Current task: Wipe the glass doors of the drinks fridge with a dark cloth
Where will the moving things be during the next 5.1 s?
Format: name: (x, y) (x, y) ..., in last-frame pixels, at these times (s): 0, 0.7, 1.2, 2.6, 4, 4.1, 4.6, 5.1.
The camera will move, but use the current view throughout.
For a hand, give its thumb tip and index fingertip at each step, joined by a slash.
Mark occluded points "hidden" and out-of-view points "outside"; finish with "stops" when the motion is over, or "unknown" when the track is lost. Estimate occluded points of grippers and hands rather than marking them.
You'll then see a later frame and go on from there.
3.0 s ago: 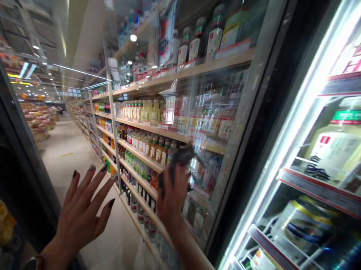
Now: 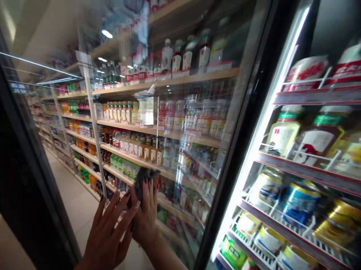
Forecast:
dark cloth: (146, 182) (117, 167) (147, 169) outside (138, 120) (156, 90) (204, 107) (213, 156)
left hand: (128, 222)/(137, 207) (120, 211)/(122, 200) (132, 196)/(138, 181) (133, 134)/(156, 104) (149, 139)/(159, 113) (161, 112)/(175, 76) (192, 128)/(210, 104) (197, 159)/(218, 150)
right hand: (132, 210)/(129, 191) (110, 198)/(102, 182) (151, 188)/(144, 172) (178, 60)/(174, 24) (153, 132)/(138, 131) (171, 99)/(154, 99) (211, 126)/(200, 126) (223, 176)/(218, 174)

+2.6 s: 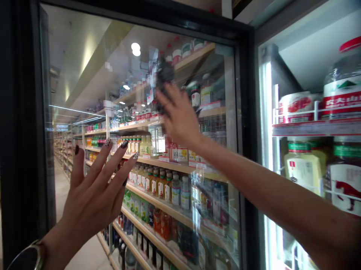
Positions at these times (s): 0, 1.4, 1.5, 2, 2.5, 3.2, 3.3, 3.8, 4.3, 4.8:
dark cloth: (164, 81) (131, 164) (145, 140) (193, 148) (214, 198) (219, 206) (217, 205) (192, 191) (167, 190) (182, 197)
left hand: (123, 179)/(137, 157) (141, 180)/(148, 157) (151, 155)/(158, 130) (185, 167)/(197, 146) (198, 200)/(220, 191) (200, 201)/(213, 179) (204, 207)/(219, 181) (183, 186)/(209, 168) (179, 207)/(199, 201) (195, 198)/(211, 193)
right hand: (165, 114)/(159, 95) (141, 175)/(131, 173) (156, 147)/(145, 146) (203, 165)/(192, 166) (228, 227)/(218, 224) (234, 222)/(232, 206) (231, 205)/(225, 198) (223, 203)/(211, 188) (207, 211)/(203, 192) (211, 217)/(209, 197)

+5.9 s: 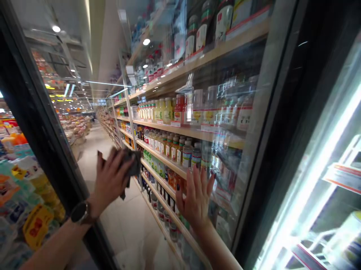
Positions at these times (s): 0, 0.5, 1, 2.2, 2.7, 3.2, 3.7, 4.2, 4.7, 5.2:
dark cloth: (125, 167) (135, 199) (146, 219) (179, 183) (164, 203) (152, 227) (154, 224) (174, 203) (177, 186) (195, 154)
left hand: (127, 174)/(134, 161) (137, 203)/(140, 190) (144, 219)/(153, 210) (173, 187)/(189, 174) (158, 205)/(173, 195) (148, 227)/(160, 213) (149, 221)/(163, 213) (168, 196)/(178, 194) (172, 186)/(184, 181) (186, 158)/(201, 152)
right hand: (180, 187)/(189, 172) (182, 188)/(186, 172) (183, 189)/(186, 173) (205, 203)/(207, 188) (207, 204)/(211, 190) (208, 206)/(212, 191) (208, 206)/(212, 191) (208, 204)/(212, 191) (206, 201)/(214, 191) (191, 181)/(207, 168)

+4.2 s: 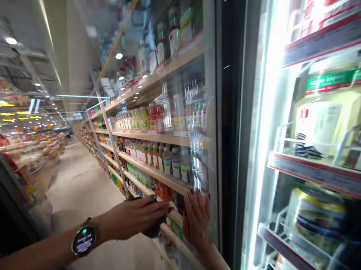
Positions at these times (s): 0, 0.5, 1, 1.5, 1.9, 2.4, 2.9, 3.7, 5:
dark cloth: (151, 220) (152, 200) (165, 162) (151, 175) (135, 211) (119, 213) (109, 209) (113, 147) (144, 184)
left hand: (145, 212)/(156, 208) (147, 200)/(159, 192) (156, 168)/(170, 160) (146, 180)/(159, 174) (134, 217)/(146, 210) (115, 217)/(126, 211) (110, 214)/(114, 208) (115, 157)/(125, 143) (137, 190)/(154, 186)
right hand: (187, 211)/(186, 197) (183, 209)/(186, 197) (166, 191)/(176, 176) (168, 193)/(186, 180) (167, 193)/(183, 178) (167, 194)/(175, 178) (167, 193)/(168, 177) (169, 207)/(168, 189) (177, 219)/(174, 203)

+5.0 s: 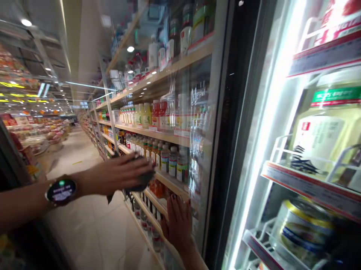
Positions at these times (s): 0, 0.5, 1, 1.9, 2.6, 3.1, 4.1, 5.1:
dark cloth: (137, 175) (111, 183) (92, 181) (138, 198) (155, 119) (172, 117) (123, 181) (113, 143)
left hand: (130, 180)/(146, 178) (104, 186)/(119, 185) (85, 185)/(102, 181) (129, 202)/(142, 201) (148, 139)/(166, 122) (163, 136)/(184, 120) (112, 189)/(127, 185) (101, 154)/(123, 147)
right hand: (165, 213)/(164, 198) (167, 214)/(168, 200) (164, 221)/(168, 208) (163, 220)/(168, 207) (165, 221)/(167, 205) (164, 221)/(165, 205) (164, 222)/(169, 208) (165, 223)/(169, 209)

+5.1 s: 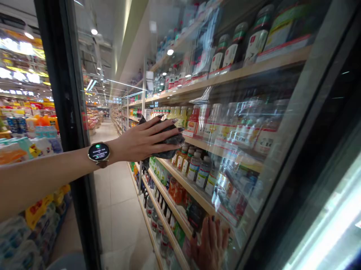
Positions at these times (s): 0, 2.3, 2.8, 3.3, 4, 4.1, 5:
dark cloth: (167, 141) hidden (151, 74) (173, 143) (195, 188) (245, 151) (170, 203)
left hand: (153, 149)/(177, 147) (140, 173)/(154, 155) (131, 185)/(147, 169) (133, 193)/(141, 176) (146, 187)/(153, 174) (146, 187)/(152, 175) (145, 187)/(152, 177)

